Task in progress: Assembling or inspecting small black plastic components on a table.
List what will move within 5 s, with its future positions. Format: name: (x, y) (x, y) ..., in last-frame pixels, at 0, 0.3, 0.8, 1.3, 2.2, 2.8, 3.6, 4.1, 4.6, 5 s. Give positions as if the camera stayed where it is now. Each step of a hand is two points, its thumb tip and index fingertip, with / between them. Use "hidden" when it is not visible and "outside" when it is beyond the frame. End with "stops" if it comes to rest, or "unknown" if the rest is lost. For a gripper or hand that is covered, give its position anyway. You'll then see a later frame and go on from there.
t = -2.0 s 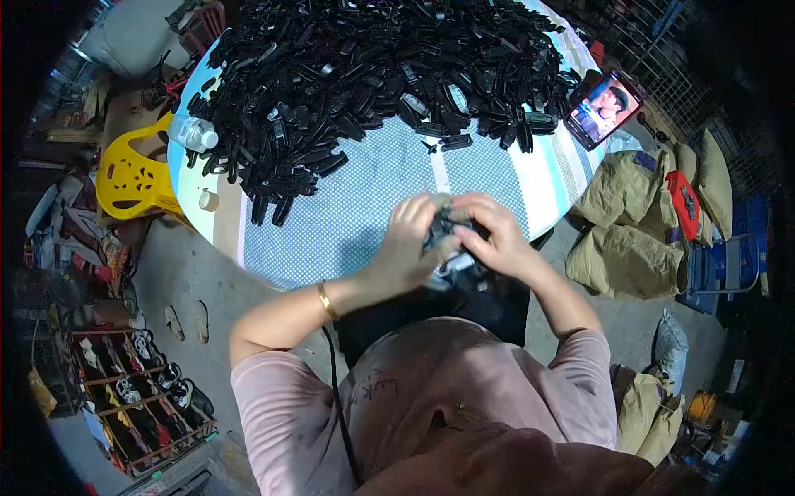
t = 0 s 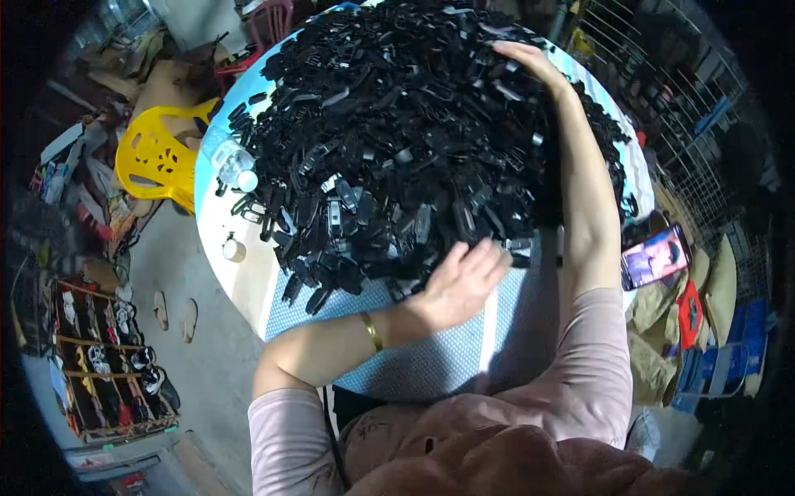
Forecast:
black plastic clip: hidden hidden (492, 276) (492, 270) (486, 283) (485, 297) (478, 364) stops
black plastic clip: hidden hidden hidden hidden hidden hidden (509, 276) (495, 280) (495, 288) (491, 299)
left hand: (488, 288)/(506, 257) (475, 274)/(491, 254) (481, 275)/(487, 253) (483, 270)/(488, 242) (482, 282)/(487, 252) (477, 288)/(487, 269) (469, 286)/(475, 266) (475, 286)/(485, 260) (479, 284)/(489, 257) (485, 303)/(500, 281)
right hand: (499, 50)/(486, 45) (496, 103)/(494, 85) (527, 175)/(539, 152) (496, 272)/(502, 240) (490, 294)/(500, 279) (480, 311)/(481, 296) (504, 292)/(509, 256) (495, 296)/(504, 275) (485, 297)/(500, 279) (479, 319)/(484, 302)

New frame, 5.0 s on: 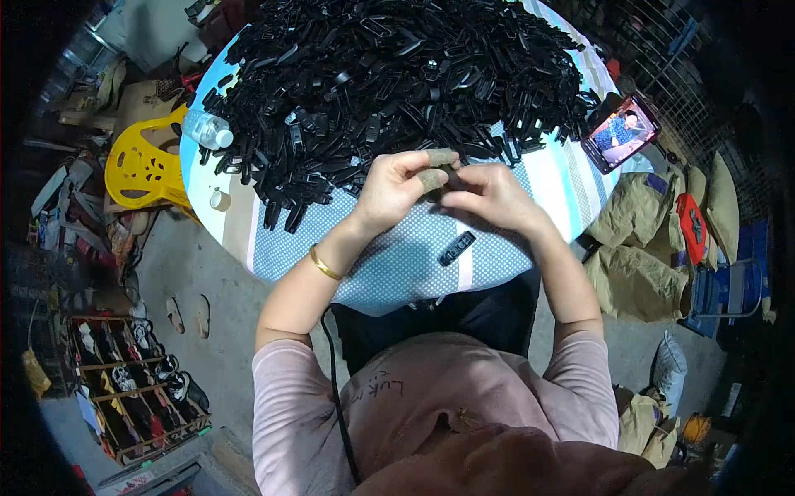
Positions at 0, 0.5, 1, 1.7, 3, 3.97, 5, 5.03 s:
black plastic clip: (450, 179) (445, 235) stops
black plastic clip: hidden (448, 193) (430, 149) (435, 172) (433, 226) stops
black plastic clip: hidden hidden hidden hidden (459, 115) (429, 132) (423, 141) (423, 141)
left hand: (441, 178)/(452, 157) (442, 204)/(441, 180) (426, 161)/(415, 125) (422, 169)/(430, 139) (423, 153)/(425, 137) (395, 131)/(398, 107) (412, 141)/(416, 127) (412, 141)/(416, 126)
right hand: (445, 202)/(449, 190) (484, 193)/(486, 172) (438, 164)/(438, 143) (427, 192)/(436, 182) (453, 120)/(451, 105) (439, 130)/(425, 126) (437, 133)/(426, 133) (437, 132)/(426, 133)

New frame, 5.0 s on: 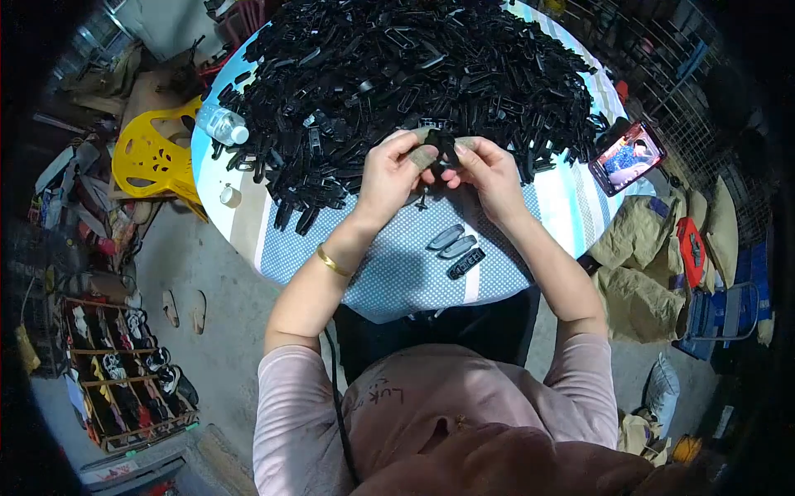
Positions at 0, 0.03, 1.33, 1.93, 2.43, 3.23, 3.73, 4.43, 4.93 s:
black plastic clip: hidden hidden hidden hidden (433, 158) (441, 150) (445, 164) (515, 249) (515, 249)
black plastic clip: hidden hidden hidden hidden hidden hidden hidden (422, 187) (432, 157)
left hand: (430, 153)/(435, 140) (431, 154)/(435, 139) (455, 211)/(464, 197) (441, 185)/(446, 171) (414, 153)/(427, 136) (432, 154)/(435, 131) (432, 160)/(441, 145) (414, 195)/(412, 180) (421, 159)/(435, 151)
right hand: (455, 147)/(444, 147) (455, 147)/(444, 146) (469, 197)/(474, 174) (471, 164)/(481, 154) (456, 162)/(443, 149) (454, 158)/(455, 142) (440, 186)/(445, 169) (459, 175)/(454, 151) (456, 153)/(455, 132)

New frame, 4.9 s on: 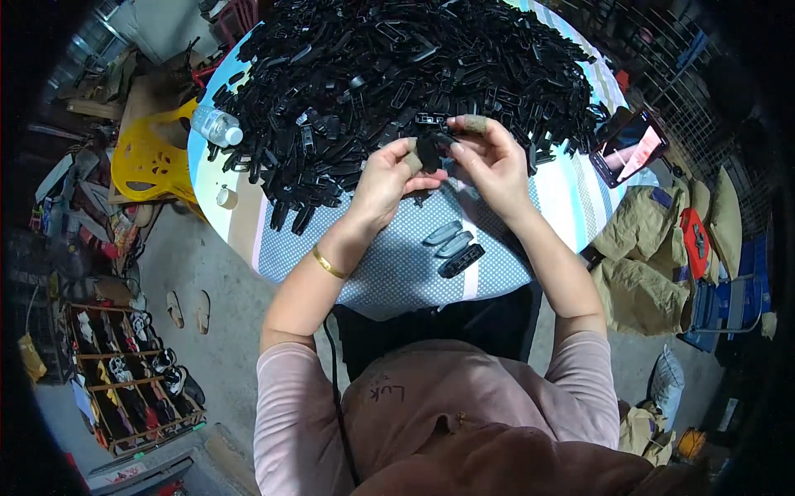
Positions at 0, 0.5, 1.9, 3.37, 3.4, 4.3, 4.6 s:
black plastic clip: (429, 151) (432, 149) (446, 159) (424, 253) stops
left hand: (418, 154)/(432, 145) (427, 162)/(431, 134) (428, 159)/(436, 142) (433, 168)/(433, 143) (431, 163)/(425, 134) stops
right hand: (453, 147)/(452, 125) (446, 163)/(444, 141) (436, 176)/(441, 155) (454, 147)/(442, 131) (451, 150)/(440, 132) (445, 156)/(447, 145) (442, 161)/(446, 144)

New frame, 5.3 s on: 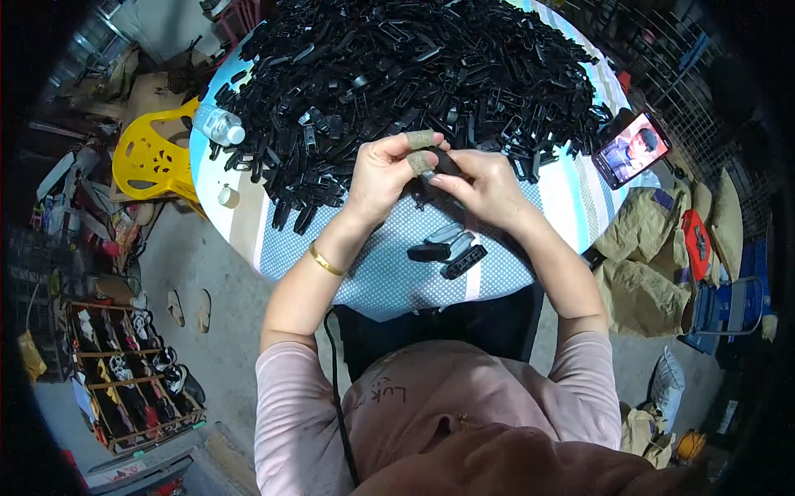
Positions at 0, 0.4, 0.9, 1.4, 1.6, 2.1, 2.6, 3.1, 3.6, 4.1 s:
black plastic clip: (443, 162) (420, 250) stops
black plastic clip: hidden hidden (441, 147) (439, 148) (438, 148) (443, 161) (462, 236) stops
black plastic clip: hidden hidden hidden hidden hidden hidden hidden (467, 181) (454, 137) (450, 136)
left hand: (430, 159)/(437, 136) (432, 208)/(443, 194) (428, 164)/(430, 142) (430, 159)/(438, 140) (430, 159)/(434, 138) (425, 156)/(434, 138) (472, 217)/(474, 203) (467, 193)/(463, 174) (453, 152)/(458, 132) (444, 142)/(450, 125)
right hand: (436, 184)/(443, 166) (461, 193)/(452, 180) (465, 147)/(465, 109) (451, 161)/(446, 133) (449, 163)/(444, 136) (436, 181)/(440, 163) (510, 144)/(513, 141) (529, 159)/(546, 156) (484, 133)/(475, 119) (460, 147)/(461, 132)

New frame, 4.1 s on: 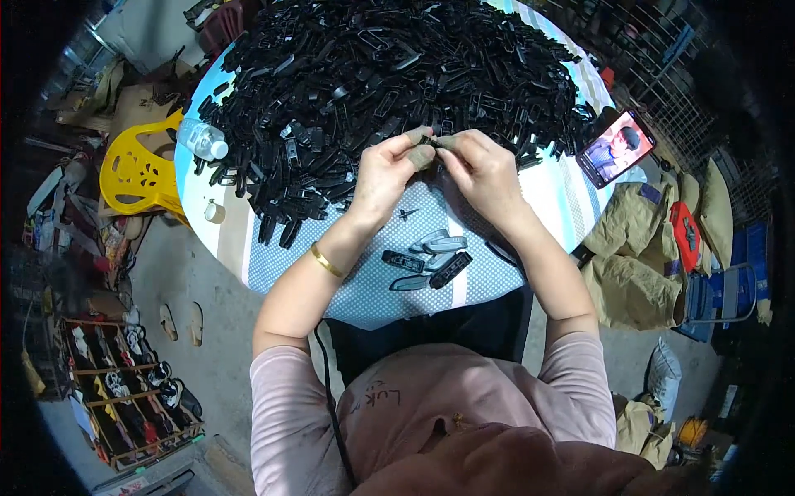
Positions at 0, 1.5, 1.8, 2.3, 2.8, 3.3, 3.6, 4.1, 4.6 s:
black plastic clip: hidden (403, 149) (404, 137) (427, 137) (432, 141) (436, 155) (423, 216) (427, 249) (427, 249)
black plastic clip: hidden hidden hidden hidden hidden hidden hidden (456, 157) (439, 151)
left hand: (426, 151)/(432, 132) (416, 157)/(418, 142) (414, 150)/(418, 131) (429, 151)/(427, 125) (424, 150)/(421, 123) (422, 150)/(428, 124) (432, 205)/(443, 181) (428, 181)/(418, 165) (430, 161)/(424, 135)
right hand: (442, 155)/(443, 139) (462, 189)/(454, 159) (444, 192)/(439, 167) (439, 146)/(438, 133) (440, 157)/(447, 122) (430, 176)/(435, 163) (440, 206)/(452, 178) (473, 155)/(466, 141) (453, 152)/(451, 140)

